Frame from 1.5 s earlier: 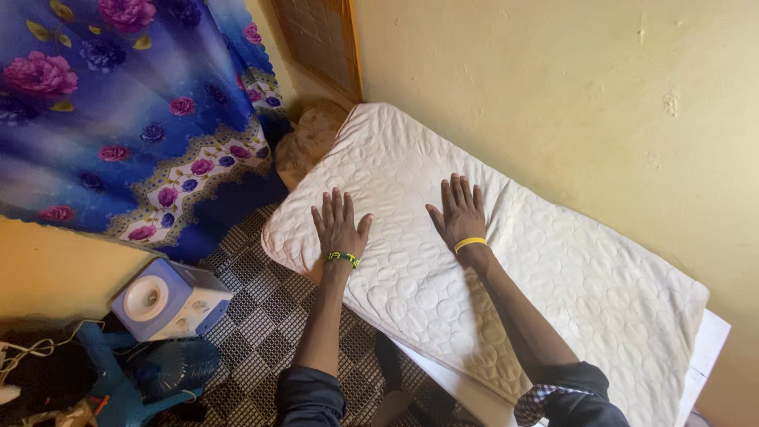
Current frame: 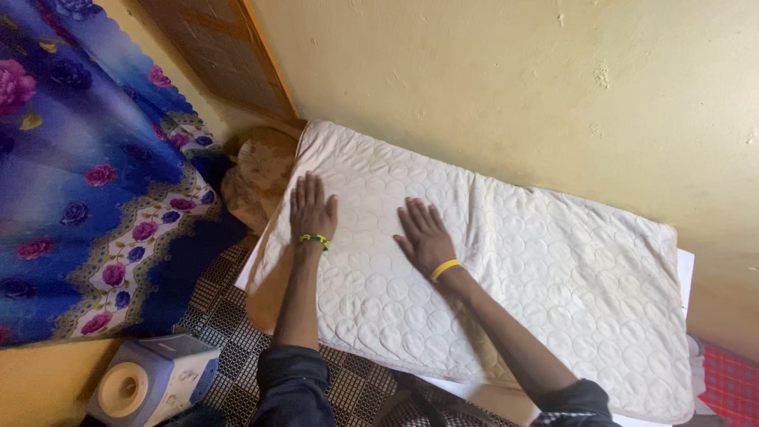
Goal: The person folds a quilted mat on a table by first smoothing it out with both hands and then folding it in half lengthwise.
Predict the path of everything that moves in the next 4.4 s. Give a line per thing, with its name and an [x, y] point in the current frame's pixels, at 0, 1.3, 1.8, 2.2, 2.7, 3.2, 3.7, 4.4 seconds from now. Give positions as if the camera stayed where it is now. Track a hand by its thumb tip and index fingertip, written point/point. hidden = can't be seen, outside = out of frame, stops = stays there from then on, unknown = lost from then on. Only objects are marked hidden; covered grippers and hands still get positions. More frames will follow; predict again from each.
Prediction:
left hand: [336, 197]/[318, 176] [322, 212]/[294, 195] [415, 239]/[394, 215] [365, 264]/[333, 257] [391, 298]/[356, 284] [484, 317]/[459, 288] [456, 307]/[430, 278] [451, 339]/[419, 308]
right hand: [396, 237]/[400, 209] [529, 229]/[548, 208] [528, 240]/[542, 216] [597, 254]/[616, 233] [612, 282]/[628, 254] [595, 324]/[606, 292] [589, 315]/[609, 285] [585, 334]/[605, 304]

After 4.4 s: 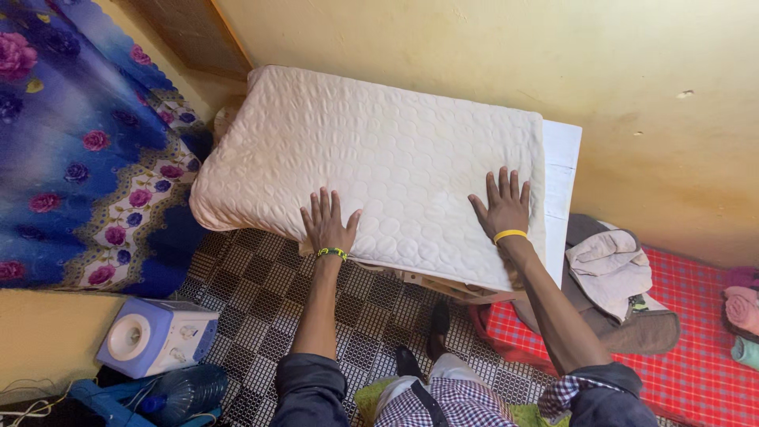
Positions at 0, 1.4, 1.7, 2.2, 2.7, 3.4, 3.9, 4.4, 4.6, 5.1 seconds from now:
cream quilted mat: [379, 176] [379, 185] [378, 184] [385, 190] [381, 179] [382, 109] [324, 87] [366, 138] [364, 140] [372, 135]
left hand: [358, 212]/[332, 190] [289, 172]/[262, 159] [244, 161]/[235, 156] [216, 141]/[210, 148] [206, 109]/[205, 123] [155, 14]/[164, 20] outside [177, 139]/[167, 148] [137, 96]/[149, 109] [88, 46]/[109, 48]
right hand: [471, 197]/[491, 172] [515, 139]/[529, 152] [531, 120]/[533, 137] [543, 133]/[544, 150] [553, 120]/[553, 149] [643, 12]/[628, 29] [567, 73]/[550, 78] [575, 69]/[564, 77] [623, 74]/[609, 73] [683, 68]/[673, 86]

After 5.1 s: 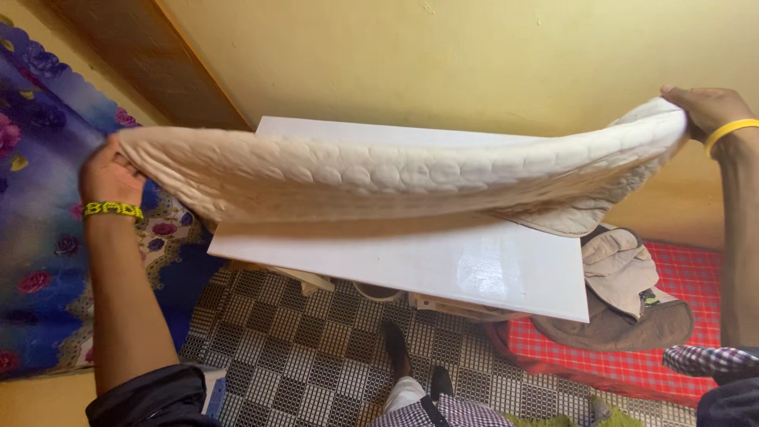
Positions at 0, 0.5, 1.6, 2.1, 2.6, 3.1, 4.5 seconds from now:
cream quilted mat: [391, 178] [417, 74] [398, 214] [411, 216] [401, 206] [399, 195] [414, 198]
left hand: [111, 136]/[129, 133] [60, 55]/[73, 46] [210, 223]/[202, 218] [242, 184]/[238, 168] [225, 152]/[230, 152] [243, 141]/[238, 147] [444, 191]/[423, 169]
right hand: [675, 82]/[667, 97] outside [599, 189]/[604, 183] [552, 181]/[558, 168] [594, 166]/[590, 169] [581, 143]/[582, 146] [513, 207]/[526, 182]

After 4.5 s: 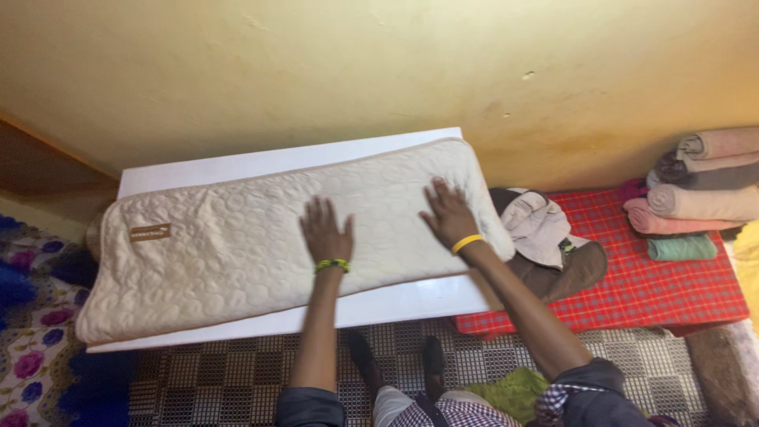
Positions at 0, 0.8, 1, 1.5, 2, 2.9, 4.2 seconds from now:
cream quilted mat: [296, 237] [296, 237] [296, 237] [296, 237] [296, 237] [322, 243] [329, 240]
left hand: [351, 214]/[324, 197] [312, 249]/[278, 243] [378, 245]/[351, 228] [254, 269]/[224, 268] [232, 278]/[200, 271] [111, 312]/[108, 316] [206, 224]/[189, 208]
right hand: [420, 214]/[426, 186] [480, 223]/[502, 202] [421, 236]/[427, 213] [463, 228]/[481, 205] [408, 238]/[417, 213] [320, 228]/[322, 203] [259, 227]/[266, 199]

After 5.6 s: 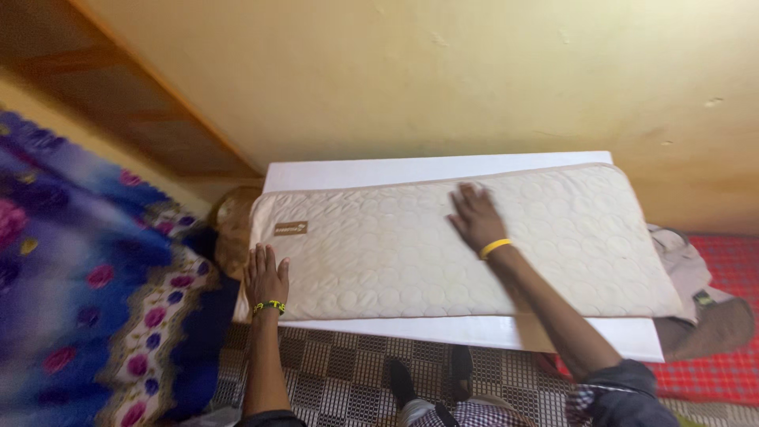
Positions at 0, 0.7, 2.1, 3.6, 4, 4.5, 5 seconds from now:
cream quilted mat: [448, 248] [455, 246] [423, 242] stops
left hand: [286, 259]/[265, 244] [262, 287]/[245, 284] [460, 258]/[434, 236] [507, 237]/[487, 213] [482, 232]/[456, 214] [550, 248]/[525, 227] [648, 287]/[622, 253]
right hand: [449, 217]/[454, 192] [472, 211]/[479, 188] [566, 257]/[578, 230] [524, 217]/[528, 191] [530, 204]/[547, 179] [575, 207]/[584, 180] [582, 221]/[576, 193]

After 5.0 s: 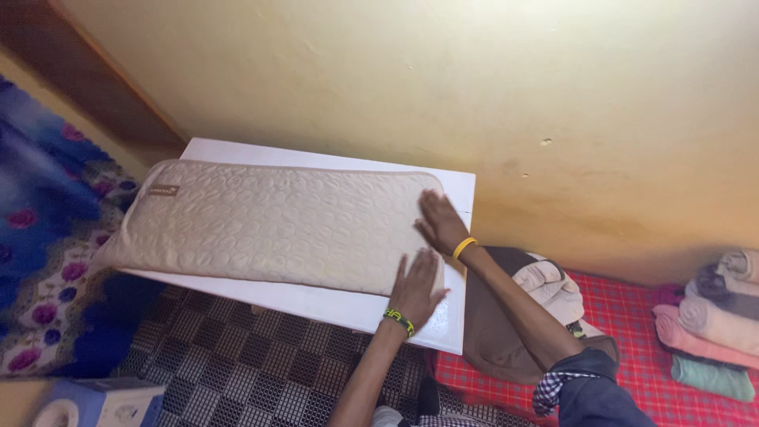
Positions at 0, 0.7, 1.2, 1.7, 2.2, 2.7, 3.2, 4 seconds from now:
left hand: [447, 291]/[435, 259] [450, 296]/[444, 263] [356, 246]/[333, 230] [279, 245]/[259, 235] [162, 244]/[129, 250] [193, 251]/[168, 242] [311, 244]/[299, 221] [363, 251]/[349, 230]
right hand: [414, 228]/[416, 203] [408, 218]/[402, 195] [372, 247]/[378, 223] [318, 247]/[319, 222] [245, 259]/[252, 234] [294, 247]/[303, 222] [342, 236]/[344, 212] [415, 219]/[423, 197]

